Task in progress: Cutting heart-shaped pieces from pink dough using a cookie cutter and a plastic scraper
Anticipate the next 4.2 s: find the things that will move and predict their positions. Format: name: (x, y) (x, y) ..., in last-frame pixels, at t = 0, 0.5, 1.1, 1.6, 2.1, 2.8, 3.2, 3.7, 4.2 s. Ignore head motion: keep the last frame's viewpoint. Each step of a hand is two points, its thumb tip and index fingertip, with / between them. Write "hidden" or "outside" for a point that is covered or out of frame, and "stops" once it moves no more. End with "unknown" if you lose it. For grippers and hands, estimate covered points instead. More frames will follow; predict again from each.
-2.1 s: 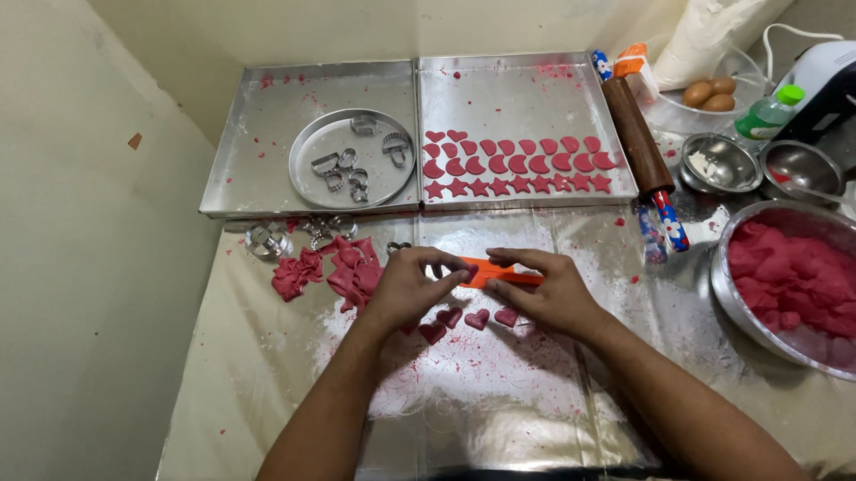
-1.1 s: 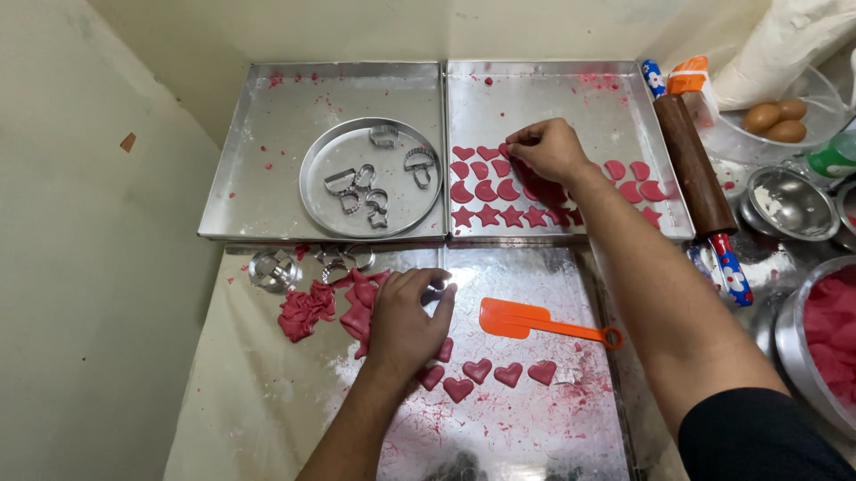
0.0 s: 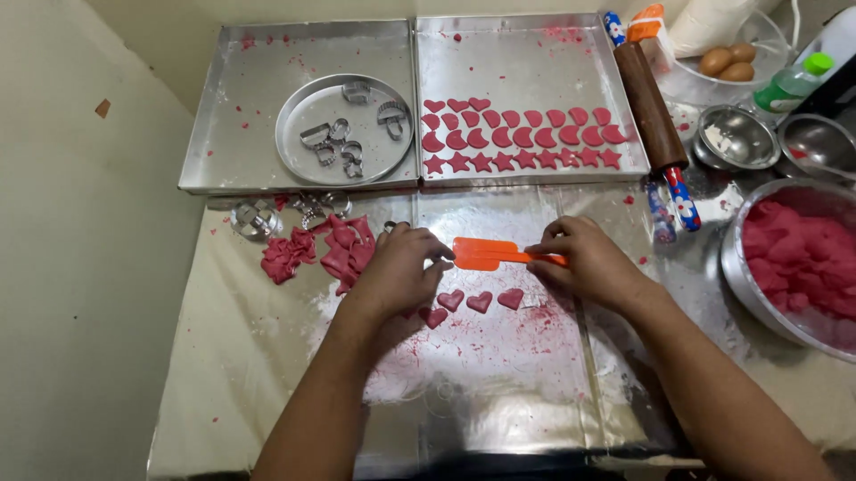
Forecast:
orange plastic scraper: (508, 255) (514, 258) (472, 272) (487, 249) (492, 246) stops
pink dough heart: (418, 284) (418, 284) (417, 283) (428, 250) (472, 231) (501, 105) stops
left hand: (444, 268)/(450, 261) (420, 257)/(425, 247) (419, 292)/(409, 276) (426, 259)/(431, 246) (458, 240)/(451, 216) (438, 228)/(436, 220) (439, 229)/(437, 221) (439, 228)/(437, 222) (442, 261)/(447, 254)
right hand: (532, 267)/(532, 254) (530, 269)/(536, 258) (496, 271)/(488, 264) (507, 254)/(500, 242) (478, 236)/(474, 216) (505, 103)/(503, 92) (509, 103)/(506, 95) (501, 99)/(501, 93) (513, 261)/(508, 243)

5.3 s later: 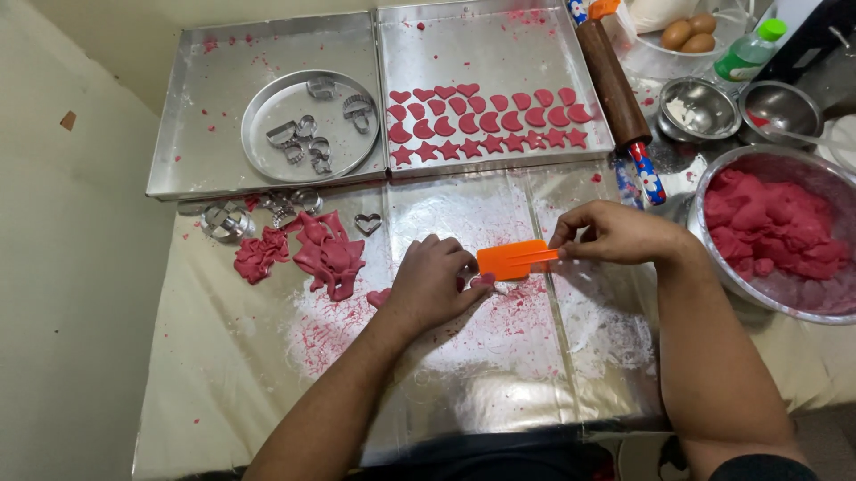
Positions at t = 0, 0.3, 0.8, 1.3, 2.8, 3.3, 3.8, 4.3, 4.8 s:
orange plastic scraper: (535, 257) (532, 262) (527, 228) stops
pink dough heart: (486, 279) (486, 279) (464, 253) (468, 252) (554, 179) (507, 90) (489, 87) stops
left hand: (488, 289)/(474, 272) (487, 289)/(471, 276) (472, 261)/(468, 253) (474, 266)/(465, 222) (525, 311)/(511, 293) (471, 257)/(477, 229) (446, 243)/(447, 222) (432, 231)/(436, 216) (427, 264)/(430, 256)
right hand: (561, 252)/(561, 254) (555, 254)/(556, 258) (549, 234)/(545, 228) (477, 263)/(469, 235) (552, 183)/(554, 163) (506, 92)/(506, 85) (492, 87)/(495, 82) (486, 89)/(487, 86) (485, 194)/(481, 185)

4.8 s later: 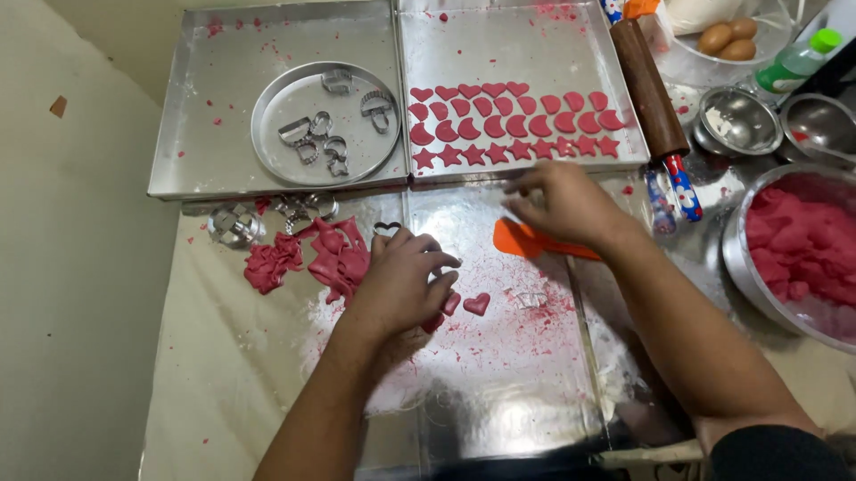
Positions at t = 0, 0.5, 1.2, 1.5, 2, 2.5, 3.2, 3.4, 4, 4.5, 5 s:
orange plastic scraper: (548, 243) (556, 239) (542, 281) (532, 275) (534, 255) (534, 256) (534, 256) (534, 256) (535, 252) (525, 277) (507, 280)
pink dough heart: (476, 305) (478, 302) (477, 302) (476, 285) (488, 264) (548, 108) (541, 88) stops
left hand: (451, 279)/(454, 269) (482, 316)/(476, 297) (478, 318)/(471, 300) (476, 296)/(468, 279) (479, 260)/(479, 252) (460, 245)/(454, 231) (448, 243)/(450, 231) (440, 239)/(445, 229) (453, 306)/(446, 298) (450, 306)/(439, 294) (446, 297)/(439, 279)
right hand: (514, 204)/(509, 194) (572, 253)/(575, 237) (561, 285)/(564, 283) (558, 280)/(554, 276) (517, 275)/(515, 233) (547, 115)/(542, 93) (538, 73)/(542, 65) (536, 84)/(539, 82) (553, 265)/(553, 251) (538, 283)/(532, 279) (524, 284)/(519, 272)

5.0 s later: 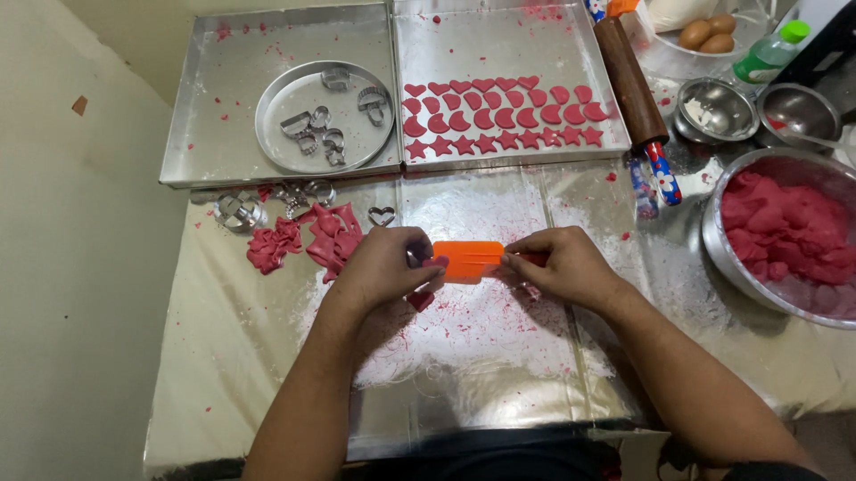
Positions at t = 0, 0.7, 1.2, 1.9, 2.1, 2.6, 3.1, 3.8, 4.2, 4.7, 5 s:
orange plastic scraper: (492, 259) (501, 229) (501, 229) (501, 229) (501, 229) (505, 236) (485, 293) (489, 259) (490, 251) stops
pink dough heart: (437, 263) (478, 214) (554, 78) stops
pink dough heart: (420, 299) (420, 299) (420, 299) (420, 299) (420, 299) (420, 299) (422, 302) (424, 263) (477, 255) (576, 79) (575, 79)
left hand: (435, 275)/(429, 260) (465, 240)/(458, 211) (436, 229)/(434, 212) (431, 228)/(430, 211) (427, 235)/(424, 222) (402, 279)/(406, 267) (419, 311)/(414, 290) (426, 275)/(430, 261) (481, 267)/(476, 250) (425, 237)/(426, 223) (425, 236)/(424, 227)
right hand: (509, 265)/(505, 253) (481, 221)/(479, 204) (557, 72)/(557, 57) (549, 79)/(552, 79) (546, 74)/(554, 57) (527, 248)/(530, 236) (511, 292)/(501, 289) (513, 262)/(510, 249) (484, 277)/(477, 248) (579, 76)/(580, 68) (579, 74)/(578, 67)

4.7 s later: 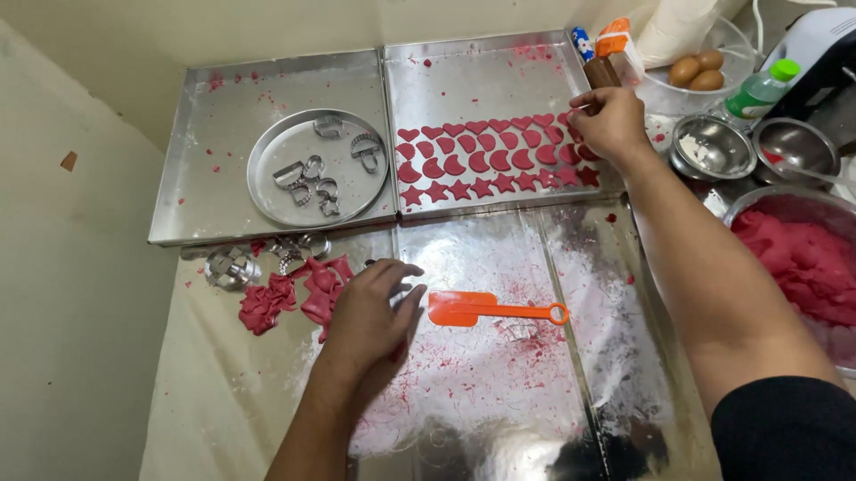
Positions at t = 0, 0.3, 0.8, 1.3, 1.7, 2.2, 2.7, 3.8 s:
orange plastic scraper: (491, 310) (491, 310) (491, 310) (482, 308) (475, 316) (448, 349) (470, 307) (486, 301)
pink dough heart: (394, 350) (394, 350) (394, 350) (394, 349) (394, 345) (392, 345) (411, 294) (579, 107)
left hand: (421, 290)/(421, 274) (421, 289)/(420, 278) (403, 287)/(407, 275) (388, 352)/(384, 330) (389, 357)/(385, 338) (391, 358)/(384, 337) (416, 305)/(415, 289) (460, 307)/(460, 292)
right hand: (570, 115)/(570, 108) (569, 111)/(568, 105) (561, 110)/(560, 108) (497, 303)/(501, 294) (490, 319)/(494, 308) (465, 357)/(464, 350) (480, 311)/(475, 301) (586, 104)/(583, 99)

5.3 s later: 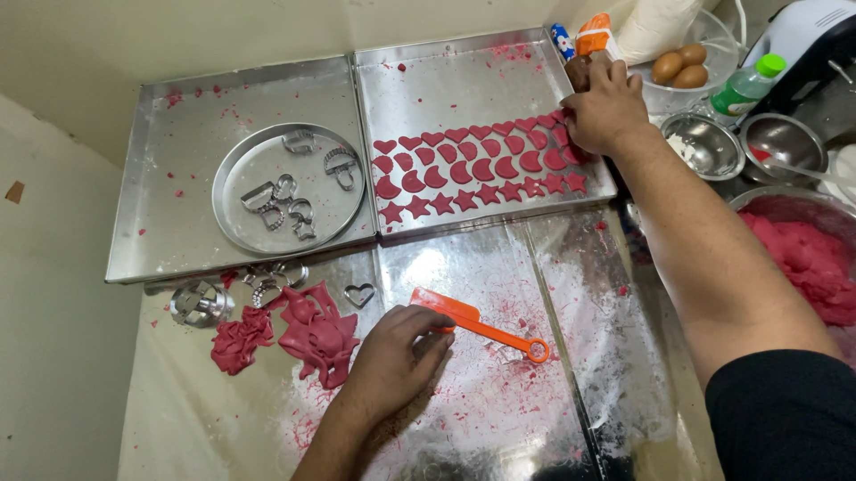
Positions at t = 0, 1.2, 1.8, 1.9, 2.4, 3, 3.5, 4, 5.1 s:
orange plastic scraper: (475, 325) (471, 315) (413, 361) (389, 357) (339, 353) (336, 359) (342, 365) (351, 355) (431, 281)
small clump of pink dough scraps: (242, 339) (226, 332) (235, 321) (234, 321) (245, 323) hidden hidden hidden hidden
large clump of pink dough scraps: (317, 334) (317, 334) (317, 334) (317, 334) (299, 342) (297, 364) (310, 375) (321, 370) (307, 350)
left hand: (450, 338)/(450, 331) (246, 319)/(237, 301) (242, 309)/(238, 313) (241, 311)/(237, 315) (261, 316)/(242, 318) (250, 310)/(254, 308) (285, 308)/(301, 304) (324, 330)/(325, 321) (332, 327)/(322, 325)
right hand: (562, 120)/(561, 106) (486, 325)/(489, 308) (421, 358)/(421, 347) (397, 360)/(399, 347) (342, 346)/(340, 333) (365, 363)/(348, 344) (371, 378)/(348, 366) (383, 354)/(368, 353) (451, 288)/(444, 272)

